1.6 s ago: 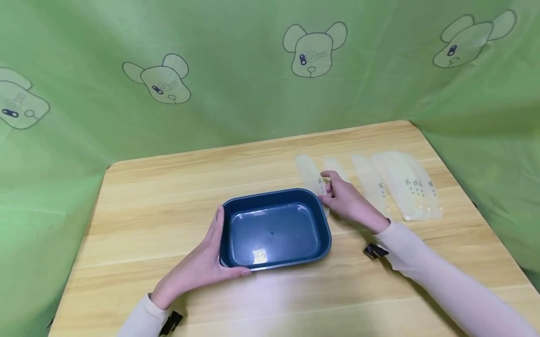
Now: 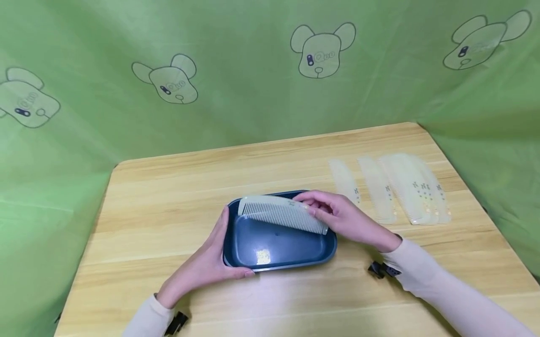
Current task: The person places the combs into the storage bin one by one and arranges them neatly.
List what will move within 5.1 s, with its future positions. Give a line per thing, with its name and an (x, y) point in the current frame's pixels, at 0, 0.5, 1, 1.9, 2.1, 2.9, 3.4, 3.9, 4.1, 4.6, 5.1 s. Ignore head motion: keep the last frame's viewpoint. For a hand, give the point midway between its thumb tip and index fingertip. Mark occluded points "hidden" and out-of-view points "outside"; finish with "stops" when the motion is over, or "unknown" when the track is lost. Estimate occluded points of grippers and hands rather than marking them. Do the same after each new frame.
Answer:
translucent cream comb: (283, 213) (279, 227) (279, 238) (276, 245) stops
right hand: (313, 205) (305, 217) (302, 224) (299, 230) (299, 232) (300, 233) (306, 215) (322, 202) (325, 200) (343, 189) (354, 192)

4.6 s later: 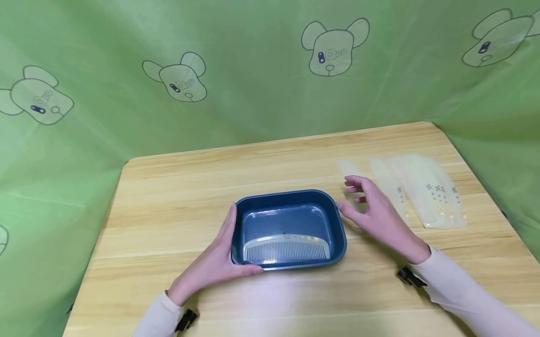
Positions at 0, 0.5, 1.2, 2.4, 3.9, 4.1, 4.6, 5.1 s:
translucent cream comb: (354, 187) (354, 187) (355, 190) (356, 187) (305, 204) (297, 212) (292, 228) (288, 238)
right hand: (353, 190) (364, 193) (372, 195) (379, 188) (336, 203) (328, 208) (320, 220) (316, 226)

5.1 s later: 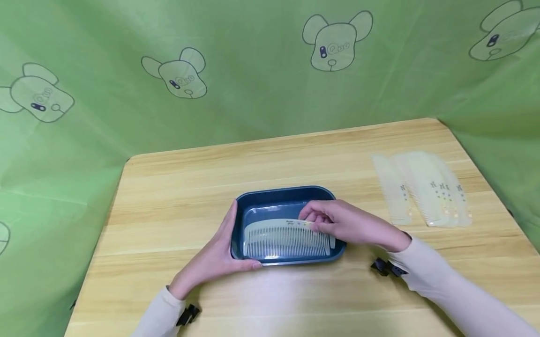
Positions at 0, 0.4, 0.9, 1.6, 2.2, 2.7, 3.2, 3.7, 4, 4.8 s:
right hand: (318, 224) (316, 227) (313, 232) (313, 233) (313, 225) (345, 200) (375, 187) (398, 187) (401, 191) (404, 186)

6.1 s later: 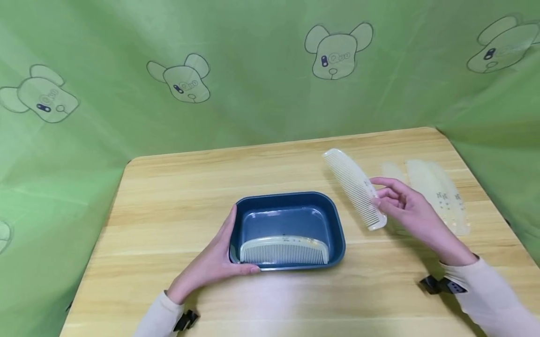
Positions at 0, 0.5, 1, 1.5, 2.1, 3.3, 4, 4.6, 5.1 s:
translucent cream comb: (355, 188) (337, 194) (318, 205) (302, 214) (288, 230) (285, 248) stops
right hand: (382, 190) (368, 196) (350, 203) (335, 210) (320, 223) (310, 235) (309, 235) (308, 234) (332, 210)

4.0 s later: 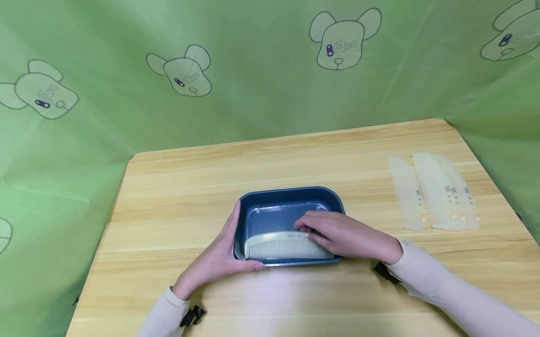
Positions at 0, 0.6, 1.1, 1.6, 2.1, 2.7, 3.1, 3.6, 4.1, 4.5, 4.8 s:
translucent cream comb: (407, 192) (407, 192) (407, 192) (407, 192) (407, 192) (407, 192) (407, 192) (407, 188) (395, 185) (385, 186) (379, 188)
right hand: (314, 231) (313, 230) (337, 206) (359, 197) (384, 185) (401, 184) (410, 186) (417, 190) (411, 191) (399, 190) (398, 188)

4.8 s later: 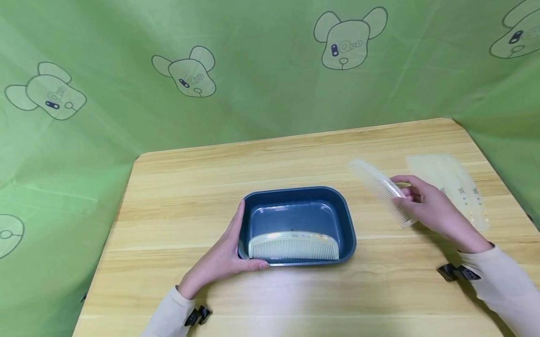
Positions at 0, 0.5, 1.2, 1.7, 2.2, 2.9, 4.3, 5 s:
translucent cream comb: (383, 191) (375, 186) (352, 187) (327, 205) (309, 218) (295, 241) (294, 245) (294, 246)
right hand: (403, 188) (403, 185) (383, 185) (364, 199) (346, 210) (328, 226) (320, 236) (338, 217)

